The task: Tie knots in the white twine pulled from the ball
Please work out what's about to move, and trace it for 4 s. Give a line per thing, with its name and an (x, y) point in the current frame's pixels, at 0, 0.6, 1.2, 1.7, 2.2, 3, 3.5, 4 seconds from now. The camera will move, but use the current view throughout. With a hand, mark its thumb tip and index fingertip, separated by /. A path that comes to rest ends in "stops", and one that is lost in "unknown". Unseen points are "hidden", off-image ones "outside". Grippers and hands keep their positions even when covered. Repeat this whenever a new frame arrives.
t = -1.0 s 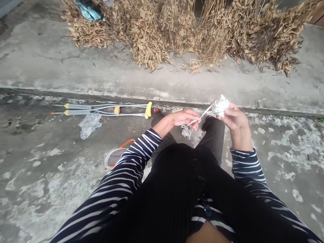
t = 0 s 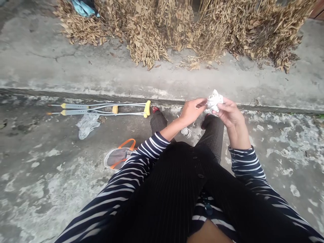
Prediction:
ball of white twine: (215, 101) (209, 97) (216, 95) (213, 95) (210, 95) (219, 91) (207, 99) (202, 106)
left hand: (207, 106)/(208, 103) (201, 106)/(204, 105) (205, 105)/(205, 107) (203, 102)/(205, 107) (200, 97)/(202, 101) (202, 113)/(203, 115) (206, 107)/(204, 113) (204, 108)/(204, 113)
right hand: (215, 105)/(213, 98) (209, 101)/(209, 95) (217, 96)/(217, 94) (213, 98)/(212, 93) (210, 97)/(209, 93) (216, 93)/(219, 88) (204, 102)/(207, 95) (204, 114)/(198, 103)

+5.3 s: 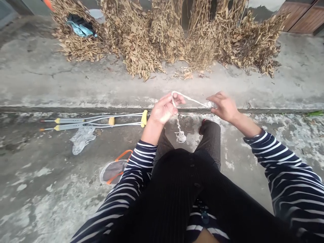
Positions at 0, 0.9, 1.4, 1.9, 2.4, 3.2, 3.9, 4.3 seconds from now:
ball of white twine: (211, 105) (215, 94) (216, 89) (216, 90) (213, 91) stops
left hand: (173, 93)/(175, 99) (209, 107)/(207, 114) (203, 110)/(203, 118) (191, 108)/(191, 112) (201, 113)/(199, 120) (197, 118)/(195, 122) (197, 117)/(194, 120) (194, 115)/(193, 120)
right hand: (212, 108)/(206, 100) (216, 98)/(210, 90) (218, 94)/(212, 84) (218, 95)/(213, 86) (216, 96)/(210, 87) (211, 99)/(207, 89) (212, 97)/(207, 86) (213, 97)/(208, 87)

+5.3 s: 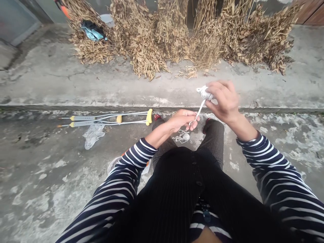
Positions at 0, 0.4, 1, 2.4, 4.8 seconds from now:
ball of white twine: (206, 93) (202, 108) (196, 121) (211, 113) hidden
left hand: (197, 120)/(198, 121) (194, 111)/(192, 114) (189, 112)/(187, 113) (195, 113)/(195, 115) (199, 116)/(201, 116)
right hand: (208, 97)/(203, 91) (203, 112)/(200, 107) (198, 125)/(191, 116) (213, 114)/(206, 106) unknown

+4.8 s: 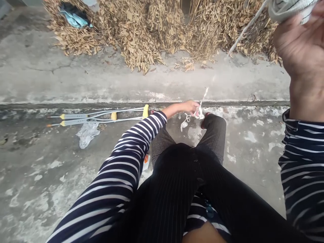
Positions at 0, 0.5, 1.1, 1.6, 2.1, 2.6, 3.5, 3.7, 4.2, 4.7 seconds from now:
ball of white twine: hidden hidden (255, 32) (214, 88) (230, 90) (251, 89) (275, 80) (268, 77) (272, 64) (244, 76)

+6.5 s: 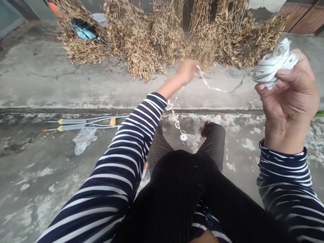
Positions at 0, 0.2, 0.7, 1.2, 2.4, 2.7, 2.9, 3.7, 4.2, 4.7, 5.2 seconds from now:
ball of white twine: (274, 65) (286, 58) (270, 55) (254, 65) (215, 109) (215, 113) (211, 114) (206, 122) (202, 125) (206, 110) (207, 102)
left hand: (194, 69)/(200, 75) (199, 111)/(204, 116) (192, 71)/(198, 76) (167, 106)/(167, 109) (193, 118)/(194, 120) (192, 110)/(191, 112) (202, 112)/(206, 106) (193, 110)/(191, 113) (186, 110)/(190, 112) (202, 121)/(201, 122) (202, 111)/(203, 104)
right hand: (272, 78)/(289, 61) (279, 71)/(302, 49) (266, 67)/(288, 43) (250, 74)/(264, 56) (218, 111)/(214, 102) (218, 115)/(214, 105) (214, 117)/(212, 106) (208, 125)/(204, 114) (204, 129)/(198, 114) (207, 115)/(207, 102) (208, 106)/(208, 96)

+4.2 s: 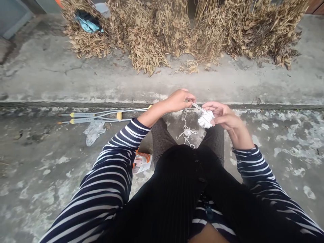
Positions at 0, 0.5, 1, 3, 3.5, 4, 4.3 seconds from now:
ball of white twine: (206, 119) (211, 104) (212, 95) outside (308, 1) (306, 0) (284, 4)
left hand: (190, 104)/(194, 106) (206, 116)/(205, 117) (207, 106)/(208, 98) unknown
right hand: (208, 124)/(203, 108) (212, 109)/(212, 96) (213, 100)/(214, 89) (317, 14)/outside (315, 0)/outside (310, 2)/outside (280, 22)/outside

